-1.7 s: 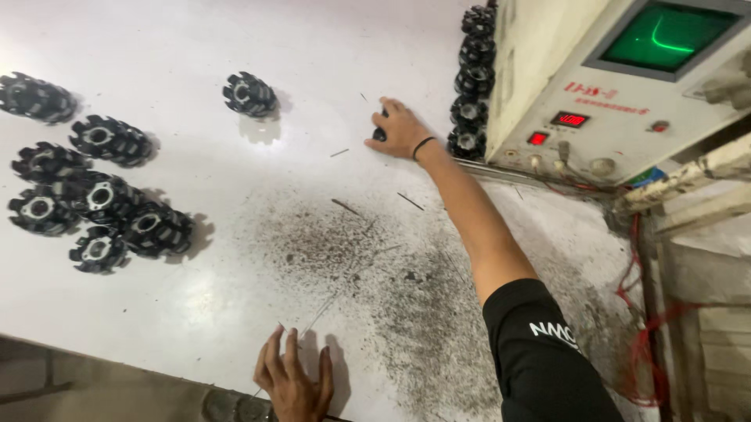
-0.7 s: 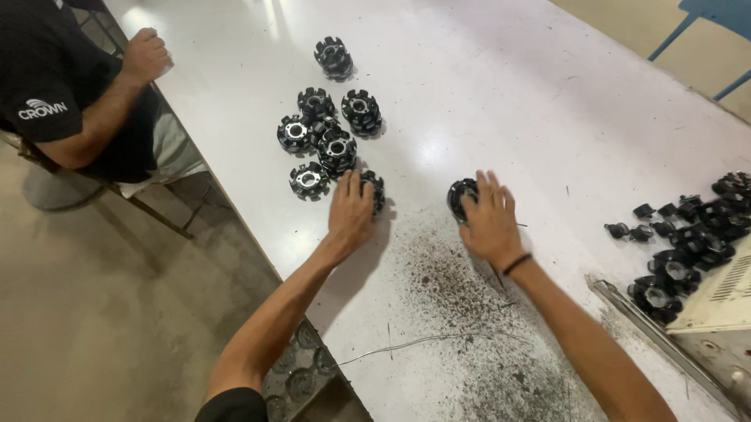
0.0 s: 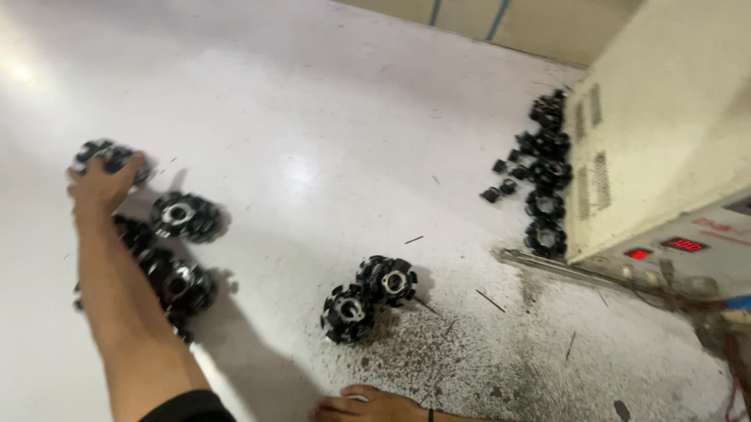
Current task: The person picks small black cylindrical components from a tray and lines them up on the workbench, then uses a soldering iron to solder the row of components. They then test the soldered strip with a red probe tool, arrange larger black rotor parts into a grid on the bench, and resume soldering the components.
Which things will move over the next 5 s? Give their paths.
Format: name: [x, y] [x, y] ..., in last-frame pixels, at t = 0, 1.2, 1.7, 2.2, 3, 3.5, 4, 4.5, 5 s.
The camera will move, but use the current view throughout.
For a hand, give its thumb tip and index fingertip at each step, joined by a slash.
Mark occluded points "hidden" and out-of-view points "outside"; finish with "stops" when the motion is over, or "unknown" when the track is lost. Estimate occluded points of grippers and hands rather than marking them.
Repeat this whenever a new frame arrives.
black rotor part: hidden hidden hidden hidden outside [614, 334] [659, 330] stops
black rotor part: hidden hidden hidden hidden hidden outside [650, 380] [662, 381] [669, 377]
black rotor part: hidden hidden [471, 262] [471, 262] [471, 262] [471, 262] [471, 262] [480, 268] outside
black rotor part: [154, 340] [154, 340] [154, 340] [340, 349] [386, 347] stops
left hand: [156, 148]/[99, 148] [233, 244]/[214, 229] [246, 283]/[213, 259] [423, 361]/[372, 295] outside/[549, 417] outside [650, 352]/[659, 333] [485, 293]/[512, 257] outside
right hand: outside/[322, 417] outside outside outside/[702, 413] outside [606, 366]/[614, 351] [637, 413]/[647, 395] [639, 410]/[658, 389] outside

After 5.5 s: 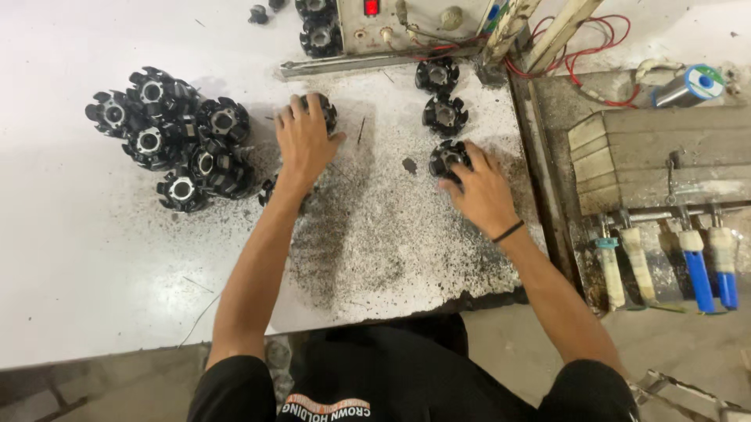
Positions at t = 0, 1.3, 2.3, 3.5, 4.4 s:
black rotor part: [315, 114] [463, 207] [452, 203] stops
black rotor part: hidden [460, 267] [475, 254] stops
black rotor part: [277, 193] [277, 193] [371, 115] [390, 79] [390, 79]
black rotor part: hidden hidden [238, 145] [394, 123] [399, 123]
black rotor part: hidden hidden [221, 116] [231, 118] [404, 170]
left hand: [347, 135]/[319, 95] [441, 238]/[451, 206] [276, 166]/[262, 160] [262, 130]/[243, 112] [268, 132]/[240, 116]
right hand: [435, 185]/[452, 169] [452, 300]/[466, 277] [362, 139]/[382, 130] [389, 154]/[407, 134] [406, 355]/[430, 363]

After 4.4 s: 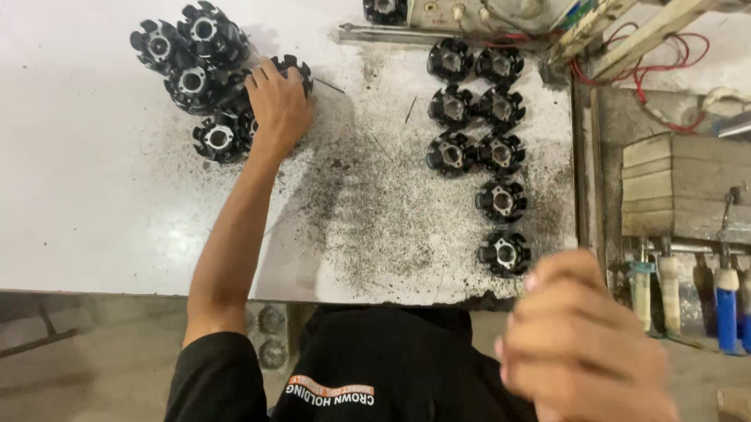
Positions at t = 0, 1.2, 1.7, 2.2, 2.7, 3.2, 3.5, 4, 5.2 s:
black rotor part: [289, 77] [449, 221] [449, 221] [447, 207] stops
black rotor part: hidden hidden [391, 213] [446, 271] [445, 259] stops
black rotor part: [267, 128] [267, 128] [267, 128] [267, 128] [267, 128] [267, 128] [263, 123] [276, 116] [389, 87]
black rotor part: hidden hidden hidden hidden hidden hidden hidden [289, 139] [403, 144]
left hand: [312, 94]/[287, 73] [351, 117]/[331, 88] [395, 236]/[385, 216] [446, 292]/[440, 262] [439, 199]/[445, 181] [438, 126]/[446, 97] [304, 130]/[273, 112] [289, 127]/[286, 120] [379, 129]/[395, 104]

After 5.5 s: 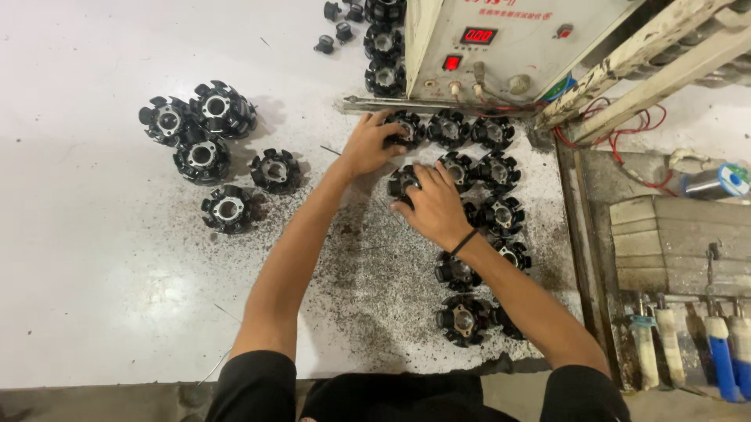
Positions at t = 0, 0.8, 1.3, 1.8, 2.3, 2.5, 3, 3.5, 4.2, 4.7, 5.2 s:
black rotor part: [275, 171] [398, 237] [409, 220] stops
black rotor part: [228, 209] [228, 209] [228, 209] [365, 273] [410, 267] stops
black rotor part: [201, 155] [201, 155] [201, 155] [201, 155] [201, 155] [201, 155] [244, 191] [395, 330] [413, 320] stops
black rotor part: hidden hidden hidden hidden hidden hidden [251, 203] [267, 204] [267, 204] [281, 197] [351, 142]
black rotor part: [216, 105] [216, 105] [216, 105] [216, 105] [216, 105] [216, 105] [216, 105] [216, 105] [216, 105] [216, 105] [234, 120]
left hand: [409, 152]/[410, 130] [401, 255]/[386, 230] [363, 196]/[361, 166] [358, 296]/[358, 272] [402, 241]/[410, 217] [330, 196]/[319, 163] [247, 227]/[240, 198] [369, 351]/[384, 325] [399, 234]/[407, 216] [293, 216]/[287, 191] [263, 139]/[246, 119]
right hand: [392, 204]/[411, 191] [412, 200]/[412, 179] [408, 244]/[416, 217] [413, 240]/[415, 219] [396, 295]/[414, 275] [394, 290]/[411, 265] [399, 290]/[415, 267] [414, 299]/[415, 274] [410, 289]/[420, 271] [363, 228]/[358, 208] [349, 167]/[357, 150]

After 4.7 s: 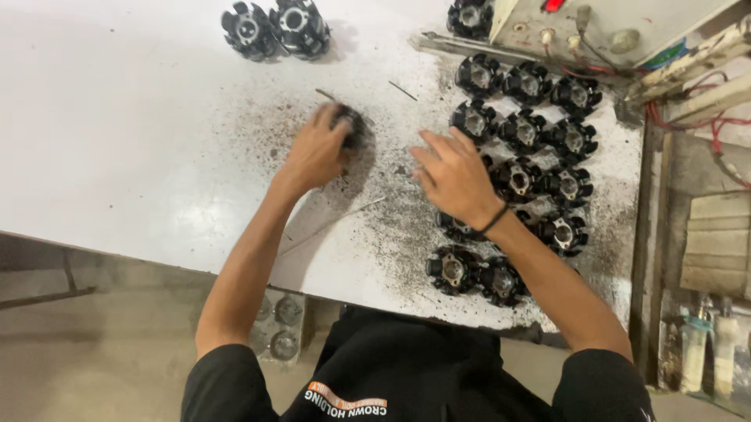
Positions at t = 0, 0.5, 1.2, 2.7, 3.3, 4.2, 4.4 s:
black rotor part: [344, 125] [423, 81] [432, 74] [432, 66] stops
black rotor part: [295, 20] [311, 36] [427, 122] [426, 114] stops
black rotor part: hidden hidden [322, 74] [403, 182] [414, 167] stops
black rotor part: hidden hidden hidden [335, 108] [354, 125] [408, 213] [409, 215]
black rotor part: [248, 29] [248, 29] [248, 29] [248, 29] [248, 29] [245, 24] [269, 48]
left hand: [350, 149]/[348, 123] [335, 63]/[322, 39] [436, 92]/[437, 76] [406, 177]/[406, 165] [368, 156]/[357, 137] [308, 52]/[267, 18] [296, 70]/[277, 54]
right hand: [418, 172]/[418, 150] [413, 110]/[425, 93] [407, 148]/[431, 137] [432, 136]/[426, 125] [416, 194]/[421, 170] [389, 239]/[418, 218] [400, 245]/[417, 217]

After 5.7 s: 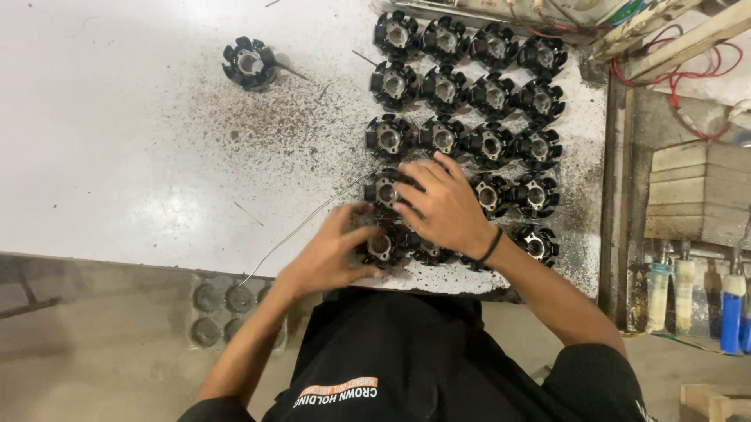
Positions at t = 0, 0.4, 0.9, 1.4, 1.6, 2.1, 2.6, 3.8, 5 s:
black rotor part: [249, 63] [268, 66] [319, 107] stops
thin solder wire: [285, 238] [285, 238] [271, 240] [165, 353] [230, 409] [441, 299] [472, 311] [358, 313] [600, 359]
left hand: [378, 262]/[372, 224] [282, 92]/[272, 65] [276, 266]/[260, 253] [215, 302]/[211, 298] [257, 312]/[252, 305] [245, 289]/[244, 292] [244, 264]/[235, 260] [261, 293]/[258, 293] [479, 326]/[481, 326]
right hand: [398, 206]/[399, 186] [352, 133]/[344, 108] [308, 141]/[338, 119] [294, 262]/[269, 234] [339, 278]/[329, 265] [616, 255]/[625, 243] [612, 314]/[618, 311] [450, 266]/[447, 257] [523, 338]/[522, 336]

